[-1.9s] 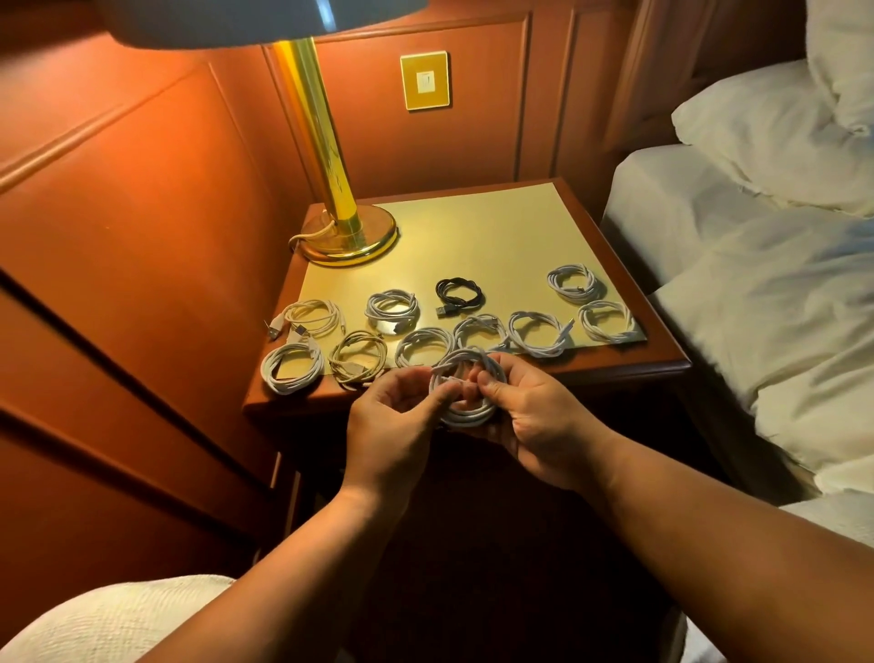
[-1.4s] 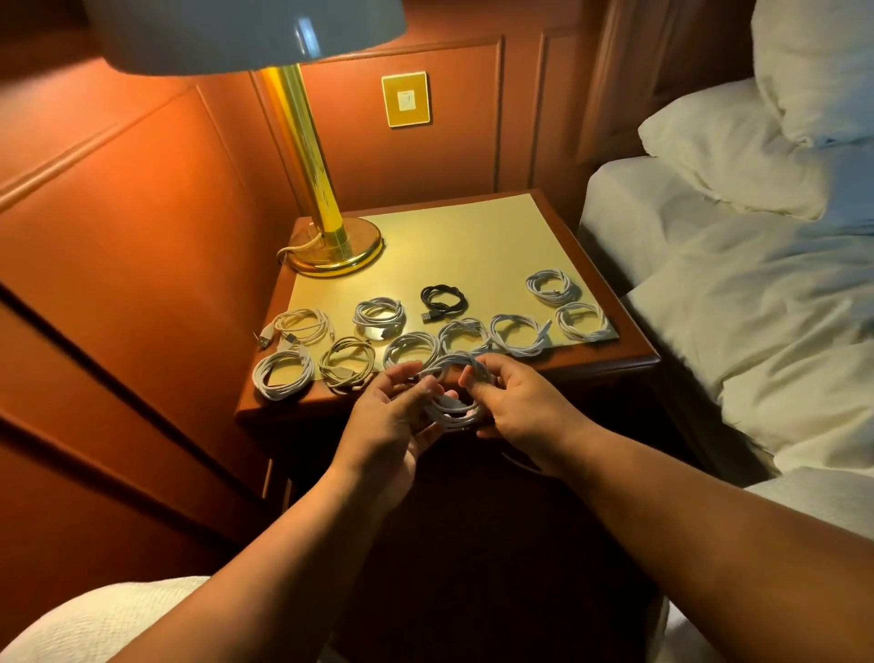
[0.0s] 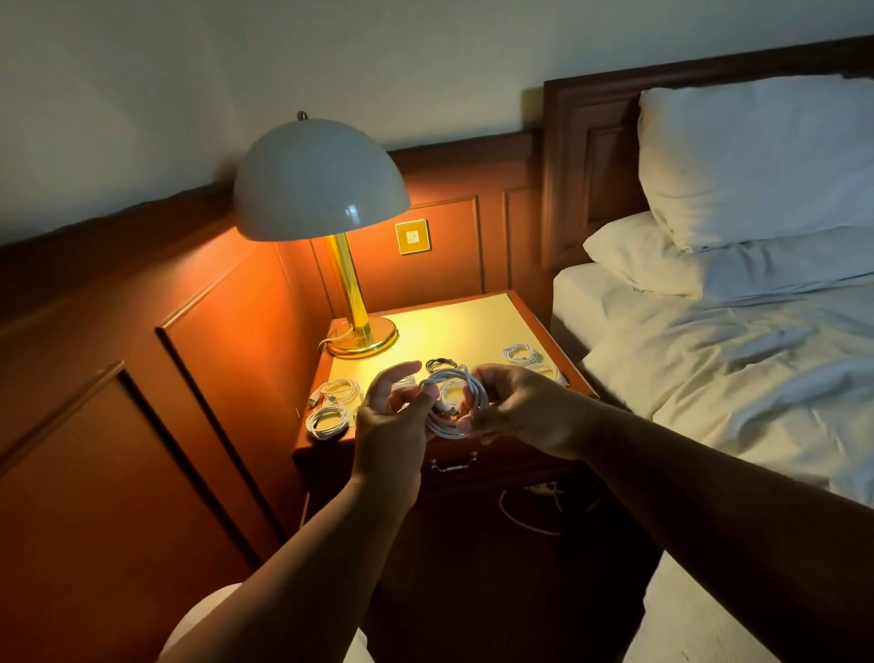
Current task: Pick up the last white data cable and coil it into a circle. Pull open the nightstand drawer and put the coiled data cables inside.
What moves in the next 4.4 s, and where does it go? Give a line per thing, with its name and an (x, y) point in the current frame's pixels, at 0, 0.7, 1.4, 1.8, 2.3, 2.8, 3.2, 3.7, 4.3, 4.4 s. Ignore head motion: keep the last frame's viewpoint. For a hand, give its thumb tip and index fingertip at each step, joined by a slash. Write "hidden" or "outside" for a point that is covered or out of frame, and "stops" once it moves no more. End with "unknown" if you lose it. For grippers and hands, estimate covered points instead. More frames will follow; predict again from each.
coiled white cable: (455, 402) (451, 398) (485, 364) (488, 352) (481, 364) stops
wooden nightstand drawer: (453, 459) (453, 459) (453, 459) (453, 459) (453, 459) (453, 459) (452, 466) (451, 470) (462, 504) (461, 501)
left hand: (432, 386)/(420, 363) (435, 390)/(422, 364) (478, 367)/(482, 350) (478, 344)/(477, 342) (460, 345)/(459, 345) (403, 448)/(399, 430) (401, 453)/(402, 431) (406, 453)/(403, 429) (408, 464)/(403, 426) (402, 480)/(401, 445)
right hand: (459, 426)/(450, 399) (456, 414)/(456, 389) (492, 359)/(486, 362) (491, 343)/(497, 345) (494, 354)/(493, 355) (469, 469)/(460, 454) (513, 478)/(487, 465) (492, 482)/(489, 482) (493, 507)/(470, 487) (497, 480)/(481, 465)

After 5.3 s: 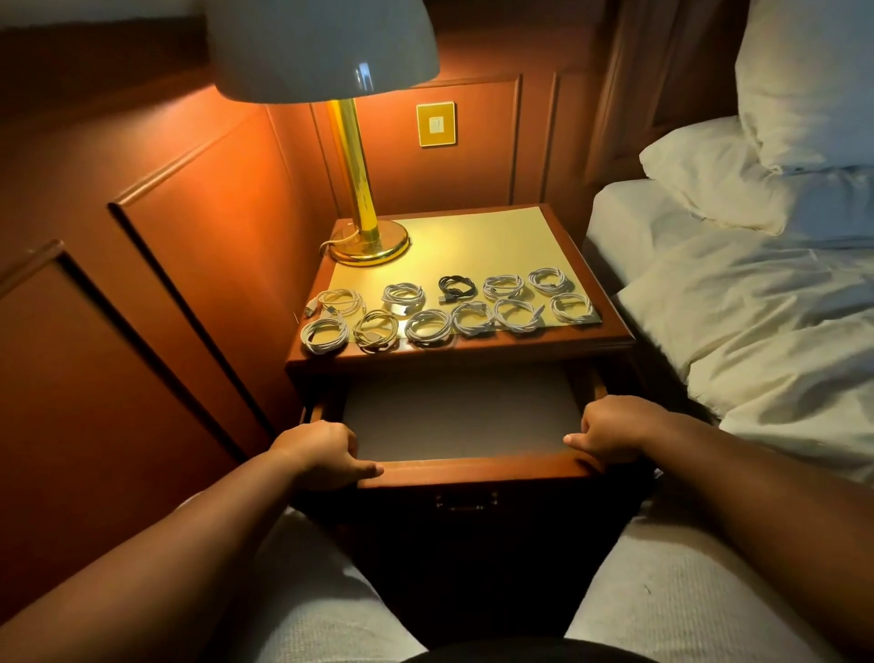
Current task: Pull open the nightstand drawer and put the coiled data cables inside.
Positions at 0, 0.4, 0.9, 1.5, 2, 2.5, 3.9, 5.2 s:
coiled white cable: (325, 335) (325, 335) (326, 334) (334, 390) (373, 431) (375, 447) (360, 453) (360, 453)
coiled cream cable: (376, 329) (376, 329) (376, 329) (376, 329) (376, 329) (376, 329) (379, 328) (414, 458)
coiled white cable: (518, 316) (518, 316) (514, 315) (504, 367) (558, 436) (560, 448) (567, 451) (567, 451)
coiled white cable: (572, 308) (572, 308) (572, 308) (572, 308) (572, 308) (572, 308) (568, 305) (519, 456)
left hand: (385, 466)/(352, 471) (383, 445)/(362, 448) (340, 363)/(322, 336) (339, 406)/(329, 404) (364, 450)/(364, 451) (358, 460)/(356, 460) (395, 352)/(382, 333) (410, 469)/(409, 466)
right hand: (563, 436)/(605, 453) (552, 424)/(583, 447) (523, 339)/(517, 301) (517, 381)/(511, 374) (569, 436)/(572, 435) (580, 438)/(565, 433) (562, 326)/(568, 304) (515, 445)/(520, 449)

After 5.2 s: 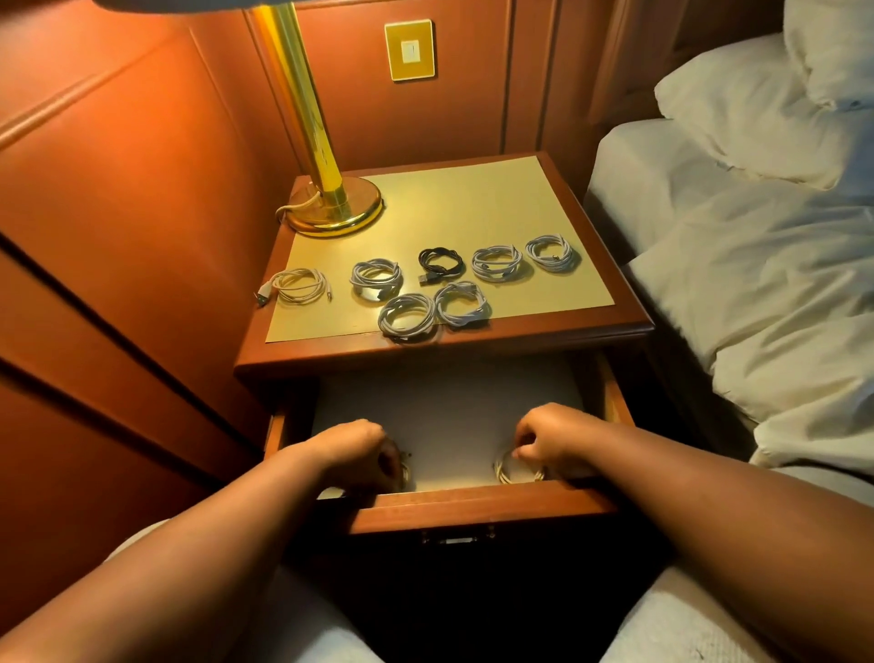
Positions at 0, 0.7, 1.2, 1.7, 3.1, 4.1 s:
coiled white cable: (407, 316) (407, 316) (407, 316) (407, 316) (408, 321) (455, 412)
coiled white cable: (460, 303) (460, 303) (460, 304) (459, 380) (457, 467) (457, 467)
left hand: (392, 485)/(392, 479) (389, 423)/(408, 413) (365, 352)/(338, 343) (364, 352)/(337, 345) (377, 356)/(348, 305) (377, 354)/(349, 305)
right hand: (514, 453)/(519, 455) (523, 433)/(497, 423) (480, 327)/(462, 285) (469, 405)/(476, 400) (425, 335)/(418, 328) (485, 426)/(476, 417)

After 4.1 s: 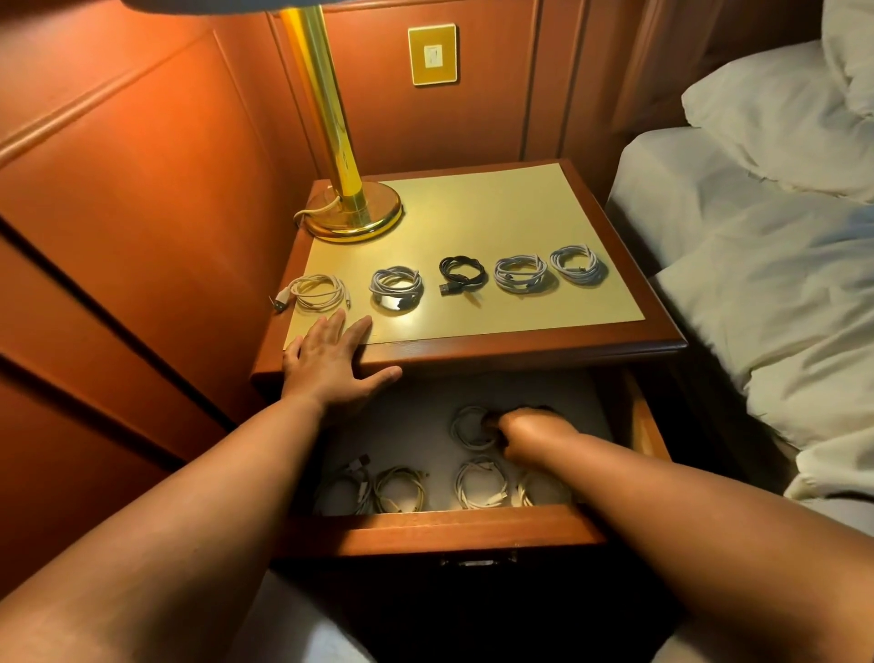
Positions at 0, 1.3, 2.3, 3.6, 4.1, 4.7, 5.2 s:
coiled white cable: (520, 272) (520, 272) (520, 272) (520, 272) (520, 272) (520, 272) (505, 305)
coiled cream cable: (318, 293) (323, 291) (370, 441) (379, 433) (359, 433) stops
coiled white cable: (396, 283) (396, 283) (396, 283) (396, 283) (396, 283) (396, 283) (405, 300)
coiled white cable: (575, 262) (573, 260) (569, 427) hidden (579, 415) stops
left hand: (397, 367)/(368, 314) (336, 311)/(316, 284) (380, 435)/(361, 439) (390, 445)/(395, 407) (446, 456)/(447, 430) (412, 326)/(405, 296) (406, 305)/(397, 300)
right hand: (506, 443)/(496, 432) (579, 289)/(570, 252) (577, 440)/(571, 434) (574, 437)/(571, 425) (492, 444)/(493, 428) (534, 307)/(519, 281) (512, 322)/(507, 307)

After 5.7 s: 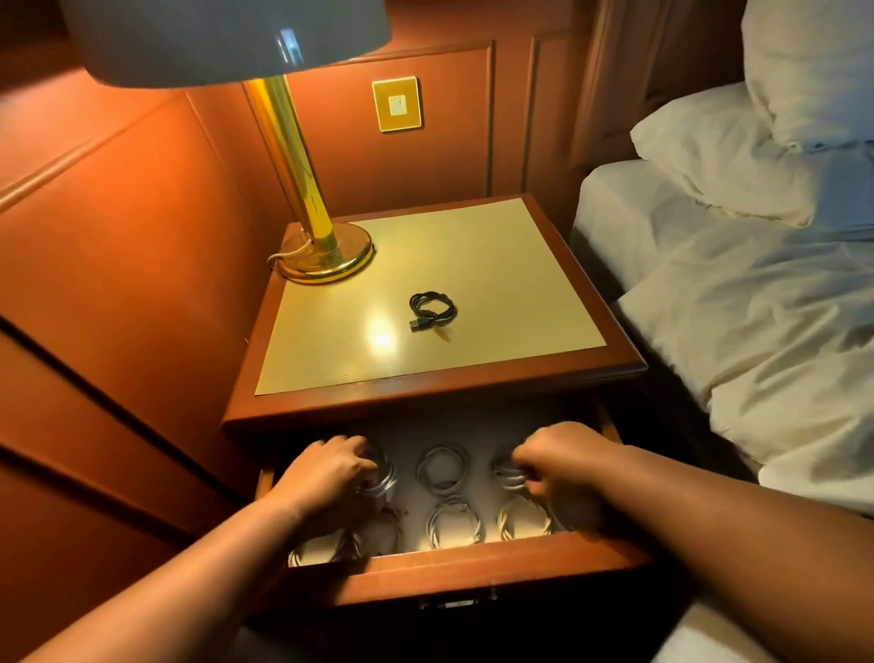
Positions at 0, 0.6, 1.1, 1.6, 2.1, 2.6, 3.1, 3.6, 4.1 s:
coiled black cable: (433, 310) (433, 310) (433, 310) (430, 309) (399, 453) (445, 426) (436, 425) stops
left hand: (374, 501)/(374, 485) (404, 498)/(399, 474) (406, 430)/(385, 436) (349, 353)/(325, 325) (348, 352)/(323, 327) (347, 350)/(324, 325) (346, 352)/(323, 328) (367, 455)/(346, 394) (327, 631)/(350, 546)
right hand: (528, 484)/(530, 476) (520, 473)/(513, 472) (477, 409)/(476, 412) (461, 317)/(435, 295) (429, 465)/(420, 461) (463, 439)/(462, 427) (473, 453)/(475, 441) (575, 519)/(569, 521) (611, 598)/(581, 534)

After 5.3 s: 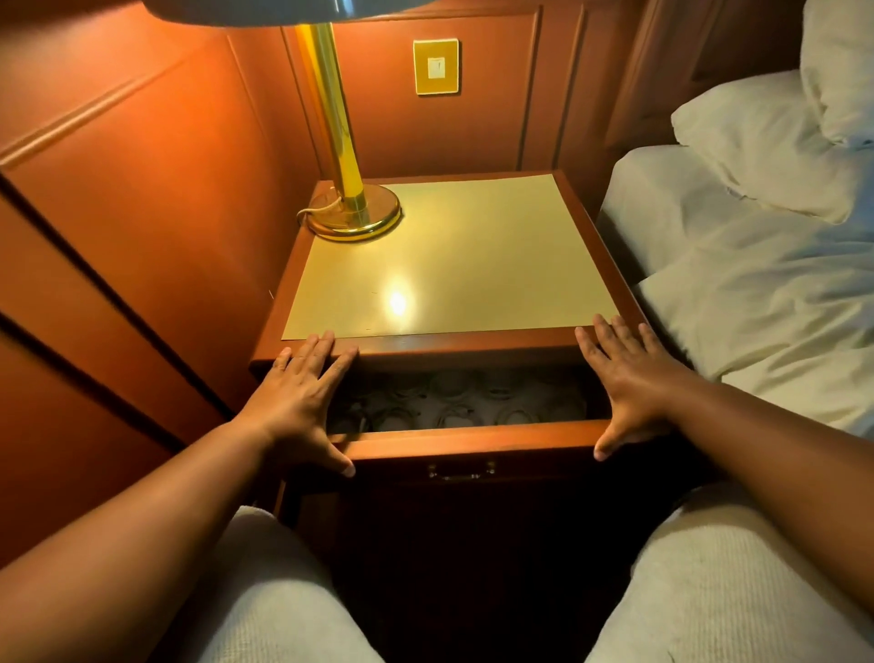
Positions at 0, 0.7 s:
wooden nightstand drawer: (462, 470) (455, 394)
left hand: (355, 467)/(351, 337) (363, 380)/(349, 345)
right hand: (588, 453)/(585, 318) (581, 370)/(578, 331)

